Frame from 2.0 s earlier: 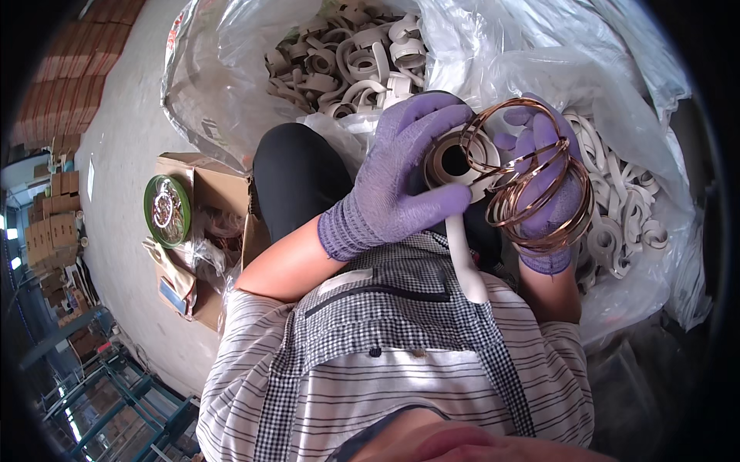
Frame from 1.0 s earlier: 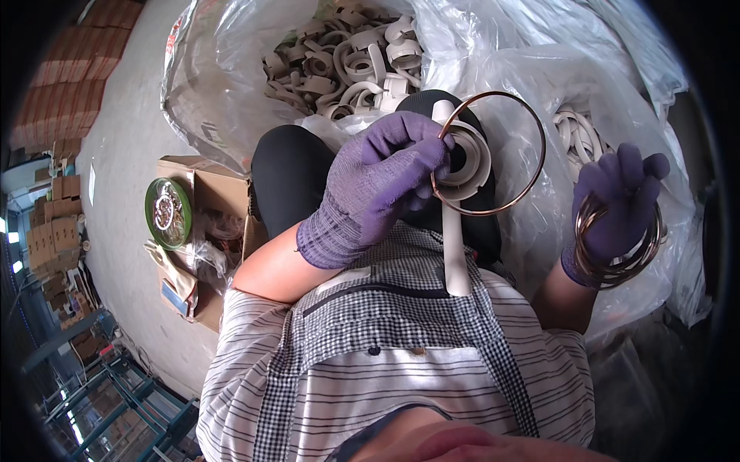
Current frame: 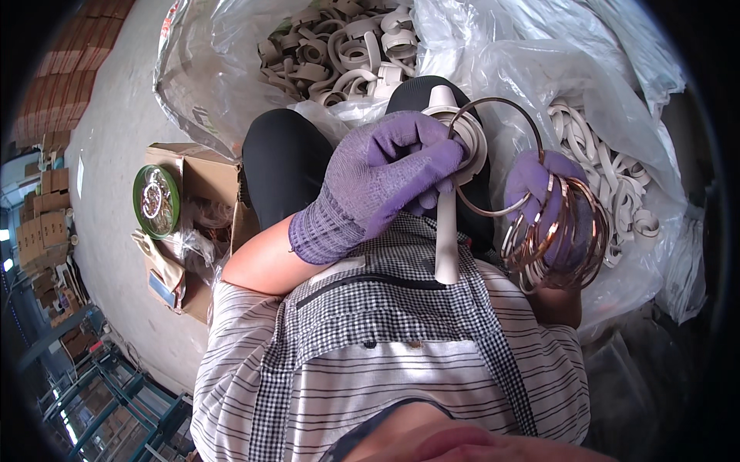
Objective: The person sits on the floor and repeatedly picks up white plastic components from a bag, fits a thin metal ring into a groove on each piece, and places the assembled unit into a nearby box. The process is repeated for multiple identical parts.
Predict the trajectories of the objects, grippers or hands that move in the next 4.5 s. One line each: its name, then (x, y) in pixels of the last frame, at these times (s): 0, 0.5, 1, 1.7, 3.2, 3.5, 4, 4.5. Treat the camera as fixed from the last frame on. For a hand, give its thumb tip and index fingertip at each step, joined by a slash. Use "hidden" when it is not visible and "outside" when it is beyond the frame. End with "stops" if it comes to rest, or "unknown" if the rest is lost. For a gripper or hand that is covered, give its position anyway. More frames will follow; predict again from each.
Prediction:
bunch of copper-colored rings: (557, 233) (568, 272) (520, 232) (524, 218) (533, 215) (531, 220) stops
thin copper-colored ring: (495, 157) (506, 175) (173, 111) hidden hidden hidden hidden hidden
left hand: (449, 147)/(453, 159) (448, 151)/(451, 164) (164, 144)/(170, 135) (177, 169)/(178, 169) (415, 135)/(428, 143) stops
right hand: (538, 173)/(529, 176) (538, 209)/(515, 211) (491, 176)/(482, 157) (495, 178)/(489, 154) (520, 151)/(489, 128) (521, 153)/(492, 131) (525, 153)/(498, 130) (524, 155)/(495, 137)

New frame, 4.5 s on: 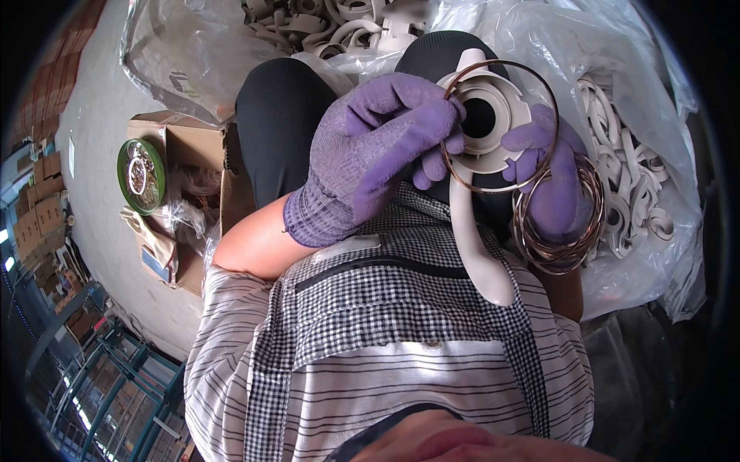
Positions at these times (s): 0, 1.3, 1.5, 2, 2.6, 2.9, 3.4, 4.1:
bunch of copper-colored rings: (557, 214) (546, 221) (544, 223) (546, 224) (544, 220) (542, 216) (539, 224) (546, 196)
thin copper-colored ring: (499, 126) (504, 117) (501, 118) (497, 120) (499, 122) (483, 136) (483, 140) (482, 130)
left hand: (424, 101)/(451, 106) (367, 64)/(456, 75) (395, 76)/(455, 80) (432, 90)/(456, 92) (443, 140)/(444, 128) (442, 123)/(441, 80) (459, 95)/(460, 73) (447, 94)/(462, 72)
right hand: (555, 135)/(519, 107) (537, 153)/(512, 150) (537, 154)/(513, 155) (530, 156)/(513, 152) (537, 162)/(517, 147) (515, 169)/(516, 140) (514, 150)/(525, 117) (530, 120)/(517, 93)

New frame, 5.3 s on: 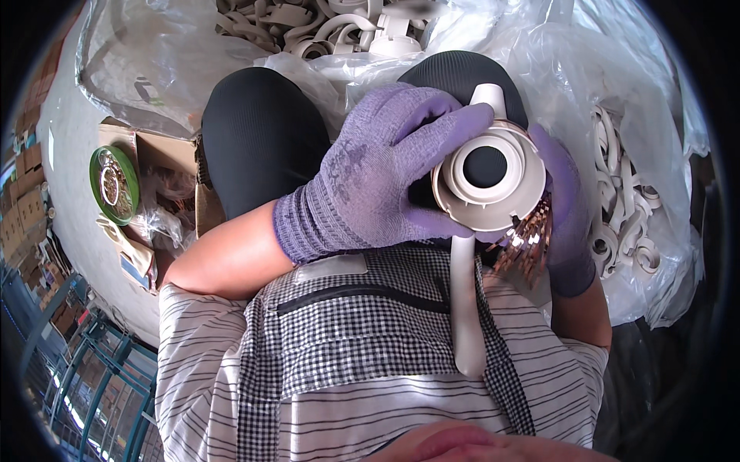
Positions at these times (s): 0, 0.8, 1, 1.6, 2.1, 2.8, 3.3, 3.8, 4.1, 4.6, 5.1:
white plastic jug top with handle: (486, 178) (489, 171) (486, 170) (450, 143) (523, 152) (552, 152) (637, 219) (637, 219) hidden hidden hidden
white plastic jug top with handle: hidden hidden hidden hidden (337, 47) (337, 47) (337, 47) (349, 23) (280, 36) (565, 324) (532, 258)
bunch of copper-colored rings: (524, 238) (537, 226) (532, 230) (521, 253) (531, 273) (543, 250) (596, 252) (596, 261) (574, 257) (559, 220) (520, 198)
thin copper-colored ring: (489, 177) (496, 175) (494, 173) (476, 186) (548, 182) (567, 189) hidden hidden hidden hidden hidden
left hand: (456, 231)/(487, 112) (461, 218)/(490, 105) (467, 233)/(490, 102) (458, 249)/(457, 94) (485, 279)/(482, 142) (504, 275)/(523, 231) (342, 26)/(337, 4) (356, 26)/(368, 10) (294, 0)/outside (473, 300)/(433, 251) (476, 233)/(508, 118)
right hand: (490, 205)/(517, 125) (495, 208)/(513, 118) (491, 205)/(511, 121) (483, 229)/(530, 123) (501, 207)/(504, 140) (536, 194)/(539, 143) (631, 231)/(613, 185) (635, 222)/(625, 181) (612, 203)/(596, 164) (593, 156)/(572, 99) (526, 136)/(526, 105)

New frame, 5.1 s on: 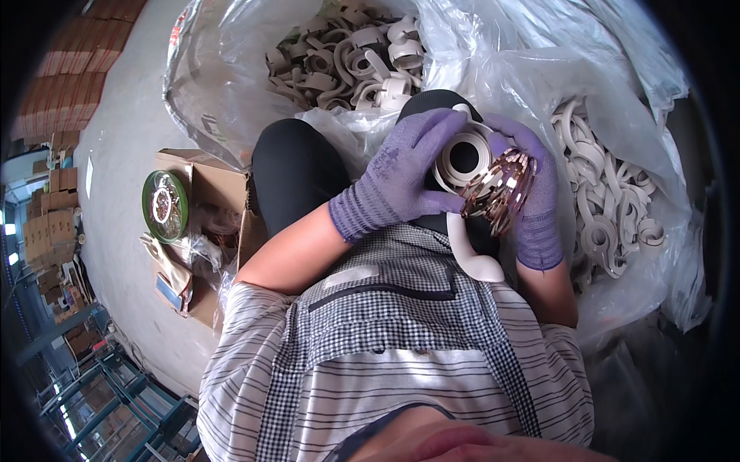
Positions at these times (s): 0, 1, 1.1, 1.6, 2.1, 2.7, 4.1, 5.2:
white plastic jug top with handle: (465, 161) (448, 150) (451, 152) (448, 155) (446, 156) (445, 156) (454, 152) (461, 171)
bunch of copper-colored rings: (499, 189) (588, 237) (578, 234) (537, 239) (542, 246) (538, 247) (493, 218) (489, 215)
thin copper-colored ring: hidden (467, 168) (468, 168) (473, 167) (480, 167) (483, 167) (462, 164) (462, 169)
left hand: (466, 215)/(466, 123) (426, 167)/(434, 170) (422, 166)/(433, 169) (428, 163)/(441, 158) (428, 162)/(446, 161) (436, 169)/(444, 160) (438, 138)/(445, 119) (443, 216)/(455, 123)
right hand: (491, 139)/(487, 118) (622, 181)/(627, 171) (599, 174)/(605, 159) (522, 184)/(510, 189) (513, 194)/(513, 198) (518, 198)/(521, 196) (484, 168)/(489, 139) (491, 179)/(496, 139)

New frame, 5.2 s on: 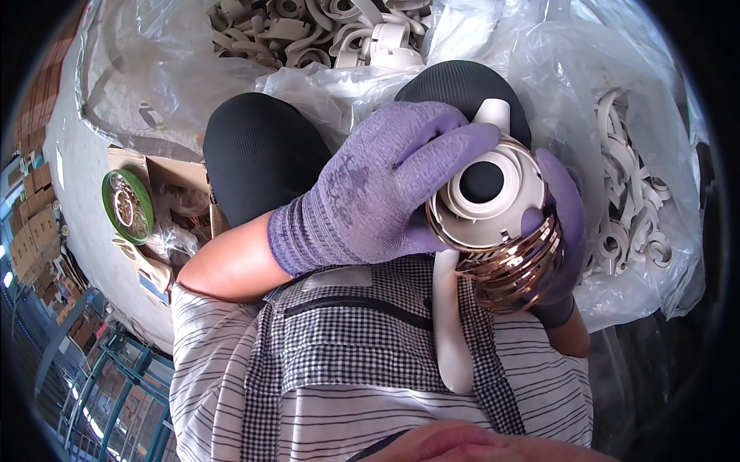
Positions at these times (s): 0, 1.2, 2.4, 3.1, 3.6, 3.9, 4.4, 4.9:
white plastic jug top with handle: (483, 192) (481, 165) (484, 176) (490, 183) (477, 191) (483, 207) (484, 215) (549, 252)
bunch of copper-colored rings: (511, 263) (525, 217) (549, 224) (567, 205) (569, 243) (542, 311) (515, 301) (525, 285)
thin copper-colored ring: (487, 194) (482, 165) (485, 174) (492, 181) (477, 189) (492, 200) (498, 203) (566, 235)
left hand: (452, 249)/(490, 132) (471, 214)/(485, 103) (475, 211)/(484, 110) (475, 232)/(495, 123) (461, 232)/(482, 127) (480, 220)/(468, 123) (455, 222)/(478, 169) (491, 302)/(548, 301)
right hand: (523, 214)/(538, 153) (502, 204)/(514, 120) (528, 170)/(518, 124) (535, 140)/(521, 124) (524, 189)/(513, 132) (493, 291)/(560, 148) (487, 263)/(551, 185) (542, 219)/(598, 189)

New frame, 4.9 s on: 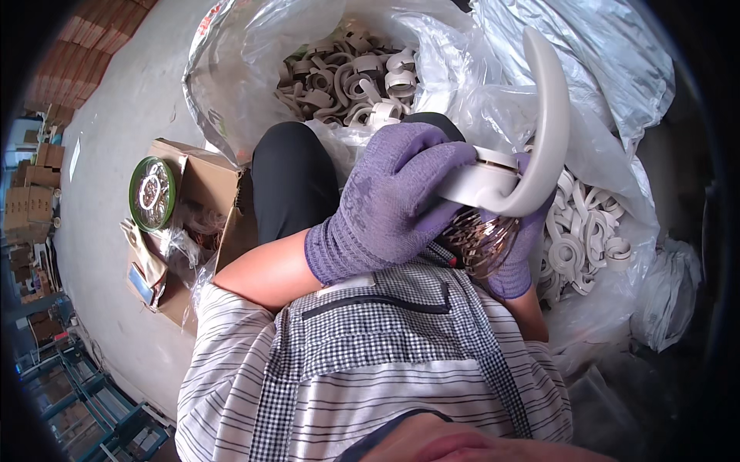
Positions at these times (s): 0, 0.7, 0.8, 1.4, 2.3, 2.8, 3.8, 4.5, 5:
white plastic jug top with handle: (480, 179) (462, 192) (462, 192) (541, 181) (500, 147) (584, 194) hidden hidden hidden
white plastic jug top with handle: hidden hidden hidden hidden hidden hidden (374, 68) (426, 170) (429, 171)
bunch of copper-colored rings: (482, 237) (464, 245) (464, 246) (523, 236) (486, 219) (554, 242) (552, 228) (504, 195) (501, 213)
thin copper-colored ring: (486, 165) (466, 179) (466, 180) (540, 176) (498, 135) hidden hidden hidden hidden
thin copper-colored ring: hidden hidden hidden hidden hidden hidden hidden (452, 157) (469, 155)
left hand: (450, 202)/(466, 153) (440, 206)/(450, 163) (441, 205)/(450, 165) (486, 232)/(477, 158) (477, 179)/(454, 129) (463, 203)/(471, 161) (377, 81)/(376, 76) (429, 265)/(470, 225) (426, 204)/(430, 120)
right hand: (479, 183)/(510, 156) (460, 194)/(482, 166) (461, 194)/(482, 166) (496, 176)/(516, 148) (473, 148)/(470, 123) (569, 206)/(574, 190) (557, 183)/(545, 177) (493, 140)/(468, 131) (503, 148)/(475, 139)

